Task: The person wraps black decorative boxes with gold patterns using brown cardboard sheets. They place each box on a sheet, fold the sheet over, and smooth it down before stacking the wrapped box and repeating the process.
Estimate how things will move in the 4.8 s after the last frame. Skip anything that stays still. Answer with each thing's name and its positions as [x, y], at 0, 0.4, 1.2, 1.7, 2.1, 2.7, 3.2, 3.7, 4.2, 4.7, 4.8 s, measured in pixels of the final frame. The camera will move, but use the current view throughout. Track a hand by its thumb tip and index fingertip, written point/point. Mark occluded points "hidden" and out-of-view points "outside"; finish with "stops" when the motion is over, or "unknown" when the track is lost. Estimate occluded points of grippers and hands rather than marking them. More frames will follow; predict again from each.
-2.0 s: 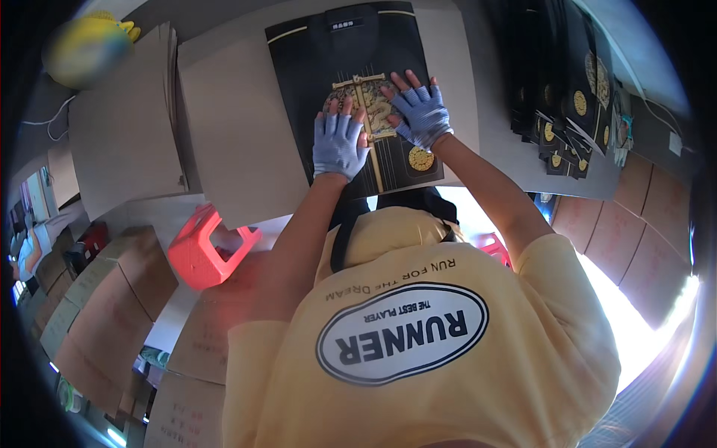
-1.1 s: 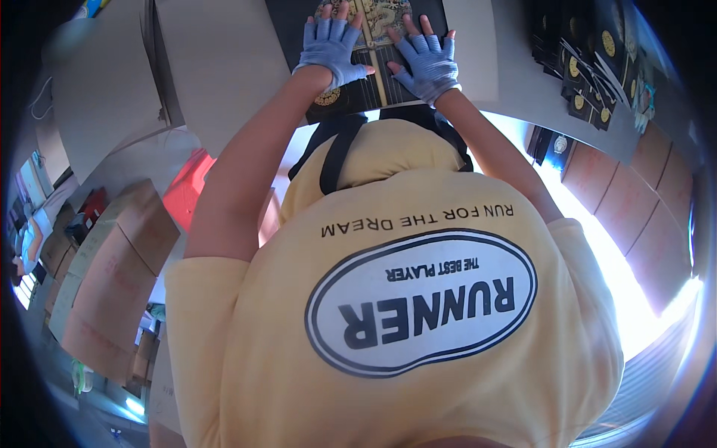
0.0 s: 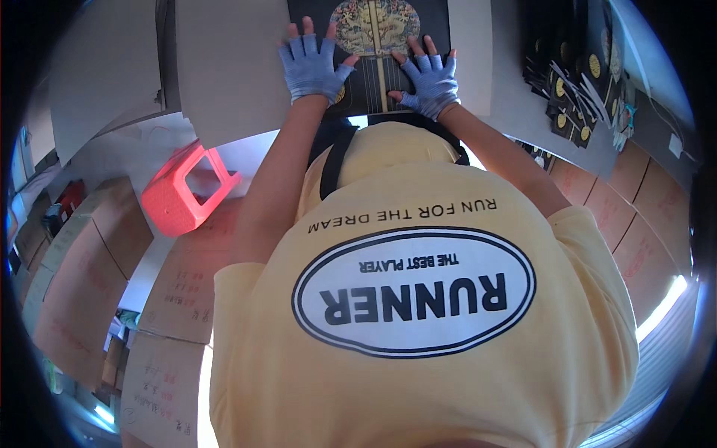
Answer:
left hand: [356, 63]/[337, 27] [368, 92]/[368, 44] unknown

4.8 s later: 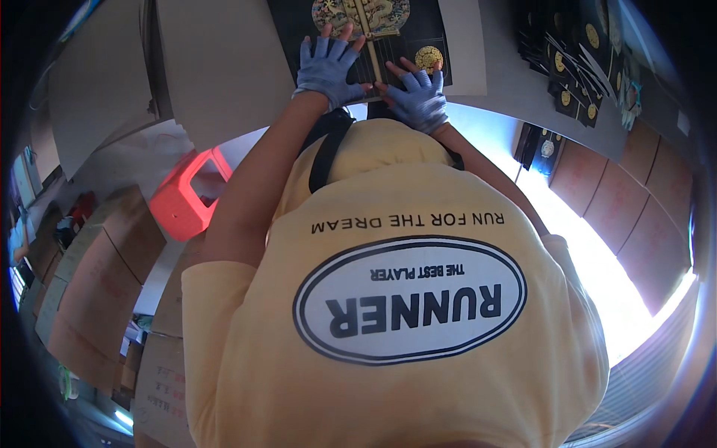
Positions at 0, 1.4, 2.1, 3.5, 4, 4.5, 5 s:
left hand: [368, 86]/[363, 36] [372, 91]/[365, 40] outside [349, 6]/outside [353, 9]/outside [352, 2]/outside [350, 3]/outside
right hand: [386, 98]/[380, 85] [367, 16]/outside [368, 22]/[352, 1] [370, 80]/[357, 68] outside outside [401, 65]/[380, 42]

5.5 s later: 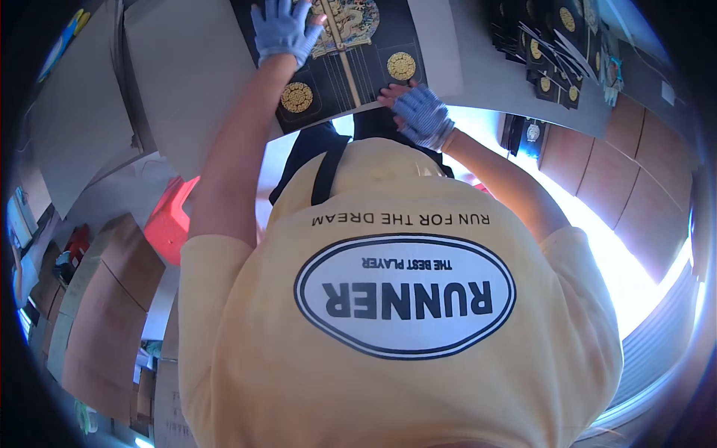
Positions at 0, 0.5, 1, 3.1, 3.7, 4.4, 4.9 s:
black folded box with gold dragon pattern: [334, 22] [324, 41] [329, 39] [331, 68] [321, 32] stops
left hand: [321, 21]/outside [310, 65]/[301, 37] outside [312, 1]/outside [310, 38]/[307, 11] [319, 34]/[303, 7] [321, 36]/[308, 7]
right hand: [398, 116]/[381, 97] outside outside [351, 82]/[352, 33] outside outside outside

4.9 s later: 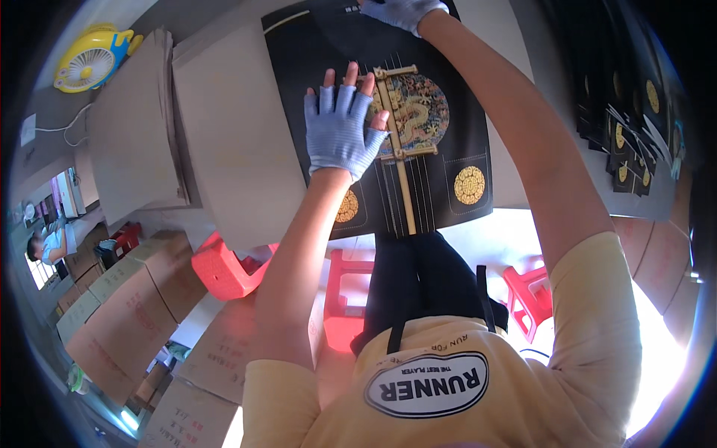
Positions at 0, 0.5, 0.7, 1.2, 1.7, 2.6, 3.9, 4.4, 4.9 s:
black folded box with gold dragon pattern: [389, 110] [398, 124] [393, 129] [394, 139] [395, 131] [383, 106] [399, 143] [392, 105] [384, 104]
left hand: [383, 113]/[368, 76] [382, 109]/[368, 70] [379, 110]/[366, 73] [377, 109]/[367, 71] [381, 120]/[368, 80] [389, 204]/[382, 114] [389, 197]/[387, 105] [384, 191]/[388, 101] [376, 197]/[375, 110]
right hand: [358, 1]/outside [379, 41]/[378, 0] [395, 107]/[395, 56] [416, 182]/[412, 126] [417, 179]/[412, 127] [412, 183]/[402, 134] [433, 222]/[420, 197] [479, 185]/[467, 198] [457, 189]/[454, 195]

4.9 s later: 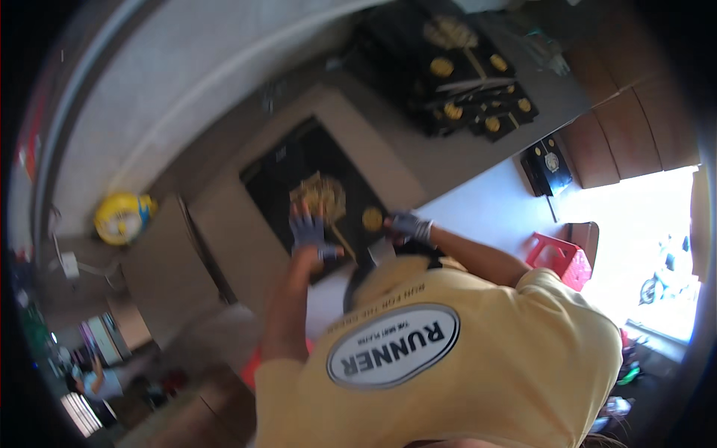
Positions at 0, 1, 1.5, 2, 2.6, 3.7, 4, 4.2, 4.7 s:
black folded box with gold dragon pattern: [317, 198] [446, 42] [454, 40] stops
box sheet, brown inside and black-gold outside: [252, 230] [252, 230] [311, 187] [317, 186] [316, 183] [315, 197] [326, 204] [326, 207] [328, 210]
left hand: [342, 255]/[317, 204] [463, 57]/[440, 42] [361, 221]/[345, 204] [282, 258]/[269, 258] [287, 194]/[262, 184] [298, 190]/[281, 179] [295, 188]/[279, 177] stops
right hand: [383, 223]/[388, 229] [510, 116]/[521, 101] [378, 148]/[383, 133] [399, 106]/[406, 99] [328, 134]/[319, 113] [311, 186]/[303, 165] [311, 179]/[302, 158] [308, 184]/[299, 162] [310, 188]/[301, 168]

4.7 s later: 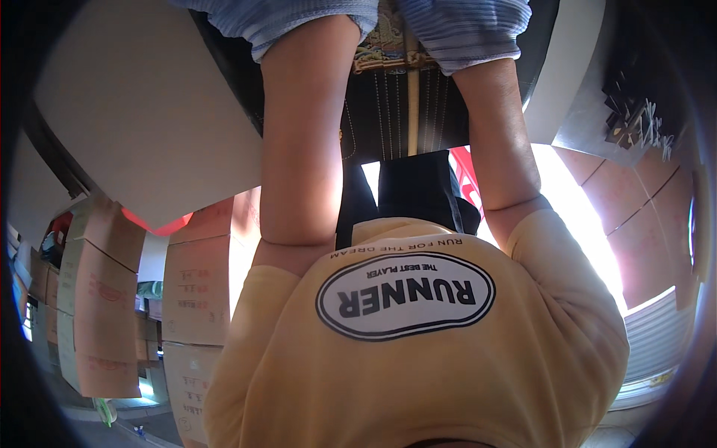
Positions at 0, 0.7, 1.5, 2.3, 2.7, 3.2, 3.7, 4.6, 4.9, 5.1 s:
box sheet, brown inside and black-gold outside: [398, 28] [465, 67] [362, 45] [437, 78] [475, 78] [458, 24] outside [450, 38] [424, 27] [419, 11]
right hand: outside [402, 80]/[409, 35] unknown

